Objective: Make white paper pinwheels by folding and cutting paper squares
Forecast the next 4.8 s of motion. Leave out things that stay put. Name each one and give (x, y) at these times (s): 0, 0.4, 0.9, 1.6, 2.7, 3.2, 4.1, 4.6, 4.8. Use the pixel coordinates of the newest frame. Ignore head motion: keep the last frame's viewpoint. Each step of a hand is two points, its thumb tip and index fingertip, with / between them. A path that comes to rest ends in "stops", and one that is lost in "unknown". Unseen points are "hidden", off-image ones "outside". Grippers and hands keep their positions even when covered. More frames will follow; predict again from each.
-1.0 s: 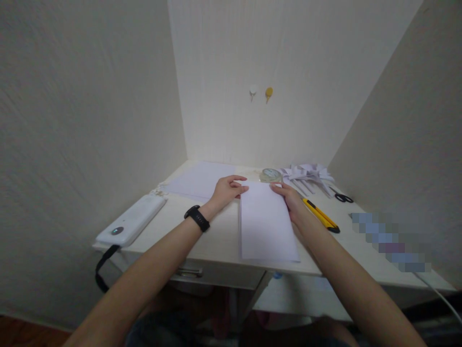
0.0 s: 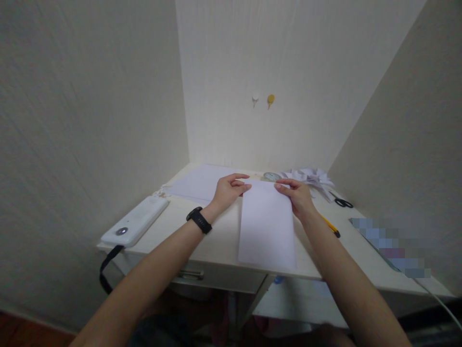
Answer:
folded white paper sheet: (267, 223) (267, 224) (267, 223) (267, 224) (261, 217) (264, 219) (258, 213) (261, 209) (263, 206)
left hand: (253, 187)/(249, 179) (253, 187)/(249, 180) (253, 187)/(249, 179) (252, 185)/(249, 181) (243, 180)/(242, 180) (243, 181)/(243, 182) (241, 180)/(236, 180) (245, 180)/(242, 186) (248, 185)/(243, 189)
right hand: (274, 186)/(278, 183) (274, 187)/(278, 184) (274, 187)/(278, 184) (273, 187)/(276, 184) (275, 183)/(279, 190) (275, 184)/(278, 187) (265, 199)/(264, 195) (269, 196)/(269, 194) (270, 195)/(270, 193)

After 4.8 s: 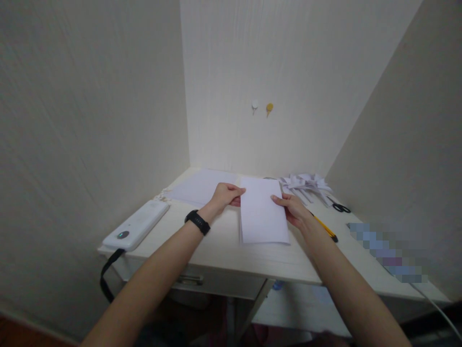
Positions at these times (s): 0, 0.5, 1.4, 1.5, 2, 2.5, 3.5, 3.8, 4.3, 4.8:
folded white paper sheet: (263, 210) (261, 208) (254, 202) (255, 202) (250, 200) (249, 202) (256, 229) (256, 234) (254, 235) (262, 221)
left hand: (248, 189)/(244, 193) (247, 189)/(242, 192) (242, 186)/(237, 189) (242, 186)/(236, 189) (236, 186)/(231, 187) (234, 188)/(230, 188) (244, 207)/(240, 207) (244, 210)/(240, 210) (245, 210)/(239, 211) (250, 194)/(247, 192)
right hand: (270, 200)/(269, 197) (267, 205)/(268, 204) (266, 204)/(269, 206) (266, 204)/(269, 206) (263, 208)/(264, 211) (263, 216)/(265, 213) (274, 213)/(273, 205) (258, 221)/(265, 211) (258, 222)/(266, 212) (277, 198)/(279, 201)

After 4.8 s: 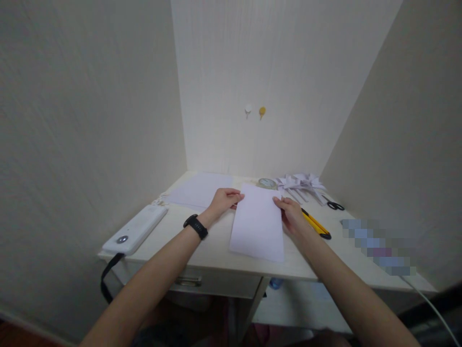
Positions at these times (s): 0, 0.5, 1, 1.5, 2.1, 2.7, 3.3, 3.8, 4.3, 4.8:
folded white paper sheet: (258, 222) (257, 229) (258, 231) (259, 227) (259, 227) (260, 226) (260, 226) (259, 226) (262, 229) (257, 224)
right hand: (271, 199)/(274, 201) (271, 200)/(274, 205) (268, 203)/(275, 208) (262, 197)/(264, 197) (262, 197)/(263, 196) (264, 195)/(265, 196) (269, 192)/(270, 194) (269, 190)/(270, 197) (269, 191)/(271, 199) (266, 199)/(271, 206)

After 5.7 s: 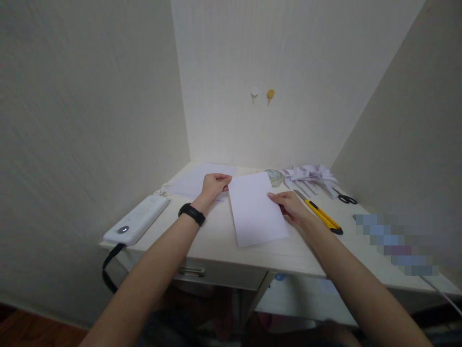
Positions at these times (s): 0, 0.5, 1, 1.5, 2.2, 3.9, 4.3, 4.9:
folded white paper sheet: (256, 207) (259, 216) (261, 222) (260, 224) (256, 216) (256, 208) stops
left hand: (235, 179)/(232, 179) (239, 184)/(236, 184) (242, 191)/(239, 191) (241, 192)/(239, 192) (236, 187)/(234, 187) (229, 185)/(228, 185) stops

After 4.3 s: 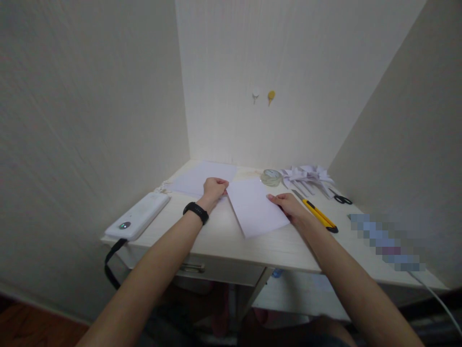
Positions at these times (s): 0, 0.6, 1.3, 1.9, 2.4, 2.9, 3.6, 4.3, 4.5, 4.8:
folded white paper sheet: (256, 205) (255, 207) (254, 206) (254, 206) (256, 211) (258, 211) (277, 180) (264, 212) (260, 216) (259, 217)
left hand: (228, 184)/(228, 184) (228, 184)/(228, 184) (229, 185)/(228, 184) (228, 185)/(228, 184) (233, 187)/(232, 186) (236, 190)/(233, 188) unknown
right hand: (266, 196)/(271, 206) (268, 199)/(279, 209) (272, 204)/(283, 214) (276, 208)/(290, 224) (283, 216)/(288, 207) (286, 213)/(285, 200) (306, 168)/(316, 182) (280, 197)/(292, 201) (276, 200)/(288, 203) (278, 197)/(285, 203)

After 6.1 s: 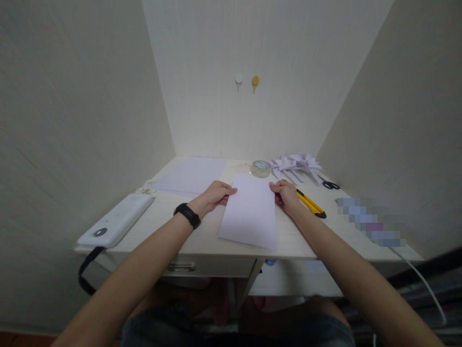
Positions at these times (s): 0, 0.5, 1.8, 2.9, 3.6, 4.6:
folded white paper sheet: (250, 209) (250, 209) (251, 240) (242, 235) (257, 236) (251, 236)
left hand: (239, 192)/(235, 193) (240, 190)/(234, 192) (249, 203)/(249, 205) (236, 207)/(234, 208) (219, 213)/(217, 214) (230, 211)/(225, 214)
right hand: (266, 183)/(277, 189) (273, 175)/(277, 189) (254, 209)/(258, 211) (264, 207)/(264, 207) (276, 206)/(278, 211) (272, 200)/(268, 200)

